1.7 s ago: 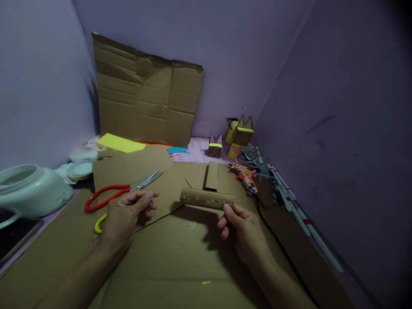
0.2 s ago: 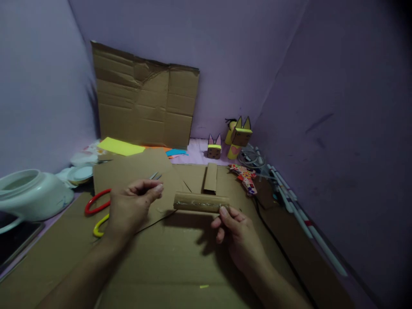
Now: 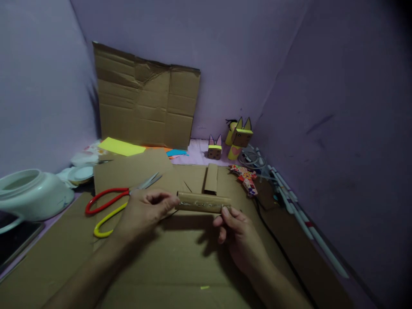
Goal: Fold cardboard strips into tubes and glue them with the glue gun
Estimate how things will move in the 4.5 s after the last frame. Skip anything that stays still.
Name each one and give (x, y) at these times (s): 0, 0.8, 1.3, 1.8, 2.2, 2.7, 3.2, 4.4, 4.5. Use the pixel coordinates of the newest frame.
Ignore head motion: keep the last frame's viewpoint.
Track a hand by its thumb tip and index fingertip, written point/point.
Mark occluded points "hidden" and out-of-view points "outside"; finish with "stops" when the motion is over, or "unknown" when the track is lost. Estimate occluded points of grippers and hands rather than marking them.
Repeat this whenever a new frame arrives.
cardboard tube: (203, 203) (173, 187) (186, 202) (202, 207) (203, 206) (202, 206) (197, 199) (168, 193) (168, 193)
cardboard tube: (211, 179) (211, 179) (220, 193) (222, 210) (221, 210) (219, 210) (217, 206) (213, 211) (215, 213)
left hand: (178, 199)/(175, 202) (158, 182)/(155, 184) (173, 194)/(171, 195) (207, 220)/(207, 196) (208, 225)/(209, 203) (207, 226)/(207, 201) (201, 212)/(198, 195) (198, 210)/(193, 219) (200, 213)/(195, 220)
right hand: (221, 206)/(219, 219) (210, 179)/(223, 175) (213, 199)/(211, 187) (212, 231)/(208, 201) (212, 232)/(206, 204) (211, 233)/(203, 204) (211, 230)/(205, 203) (231, 223)/(231, 216) (227, 224)/(226, 220)

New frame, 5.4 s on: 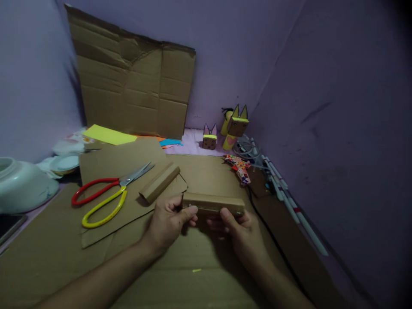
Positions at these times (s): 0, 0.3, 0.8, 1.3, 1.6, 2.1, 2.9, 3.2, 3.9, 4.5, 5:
cardboard tube: (160, 183) (160, 183) (160, 183) (160, 183) (160, 183) (160, 183) (160, 183) (160, 183) (163, 176) (194, 197) (193, 195)
cardboard tube: (213, 204) (216, 204) (216, 208) (213, 206) (213, 206) (215, 211) (204, 188) (206, 190) (217, 190) (212, 196) (211, 197)
left hand: (198, 209)/(194, 217) (202, 211)/(198, 216) (204, 216)/(200, 225) (201, 212)/(197, 217) (203, 215)/(197, 221) (204, 218)/(204, 222) (186, 190)/(188, 202) (190, 194)/(190, 206) (167, 184)/(163, 174) (196, 217)/(196, 202) (196, 219)/(196, 200)
right hand: (221, 208)/(217, 211) (229, 206)/(225, 209) (229, 207)/(224, 215) (229, 203)/(220, 208) (218, 216)/(217, 215) (229, 208)/(224, 216) (215, 192)/(215, 170) (192, 204)/(197, 176) (202, 205)/(206, 189) (198, 215)/(199, 203) (199, 217)/(199, 204)

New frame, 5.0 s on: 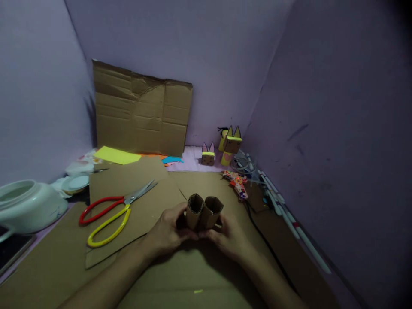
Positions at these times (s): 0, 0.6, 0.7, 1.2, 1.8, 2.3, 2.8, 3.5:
cardboard tube: (194, 211) (194, 211) (195, 211) (195, 212) (197, 209) (191, 215) (191, 216) (171, 198)
cardboard tube: (210, 213) (209, 214) (209, 213) (210, 213) (212, 211) (205, 217) (207, 216) (183, 184)
left hand: (197, 236)/(197, 216) (199, 235)/(196, 216) (200, 234)/(196, 215) (199, 234)/(197, 215) (201, 232)/(199, 208) (200, 211)/(194, 227) (201, 215)/(193, 222) (173, 192)/(175, 203)
right hand: (200, 233)/(200, 220) (203, 235)/(198, 212) (203, 234)/(197, 214) (202, 233)/(198, 213) (203, 230)/(199, 216) (200, 222)/(188, 216) (197, 223)/(198, 210) (207, 197)/(212, 191)

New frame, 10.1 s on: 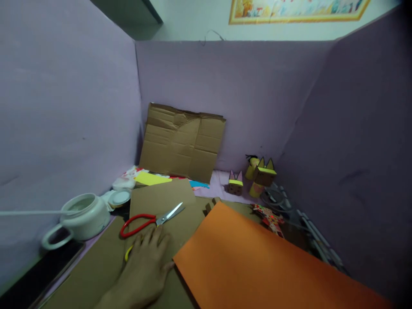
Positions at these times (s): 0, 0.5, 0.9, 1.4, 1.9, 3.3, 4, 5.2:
cardboard tube: (208, 209) (208, 209) (208, 209) (208, 209) (208, 209) hidden (225, 257) (228, 259)
cardboard tube: (224, 216) (224, 216) (224, 216) (224, 216) (224, 216) (238, 215) (238, 258) (241, 256)
orange paper sheet: (251, 266) (241, 283) (229, 303) (229, 304) (229, 298) outside stops
red and yellow scissors: (149, 226) (154, 205) (162, 212) stops
small flat cardboard sheet: (162, 215) (163, 196) stops
left hand: (168, 259)/(170, 237) (176, 220)/(174, 216) (187, 248)/(188, 234) (181, 243)/(183, 236) (185, 242)/(184, 237) unknown

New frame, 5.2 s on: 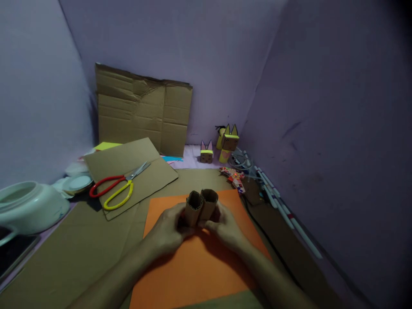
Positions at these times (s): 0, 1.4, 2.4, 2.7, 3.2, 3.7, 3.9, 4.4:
cardboard tube: (192, 209) (185, 169) (200, 163) (200, 163) (200, 163) (183, 162) (183, 154) (175, 179)
cardboard tube: (208, 207) (211, 193) (222, 183) (220, 170) (206, 166) (196, 163) (195, 157) (199, 180)
orange paper sheet: (198, 251) (198, 251) (182, 218) (157, 200) (154, 204) (153, 204) (151, 201) (147, 202)
left hand: (190, 229)/(195, 220) (189, 173)/(186, 170) (168, 186)/(173, 188) (159, 176)/(167, 167) (180, 216)/(184, 206) (178, 222)/(185, 207) (180, 211)/(185, 198) (184, 193)/(188, 188)
right hand: (200, 225)/(202, 209) (206, 195)/(202, 197) (221, 185)/(215, 186) (214, 172)/(213, 173) (193, 163)/(197, 160) (193, 165)/(197, 162) (191, 159)/(194, 158) (196, 185)/(182, 181)

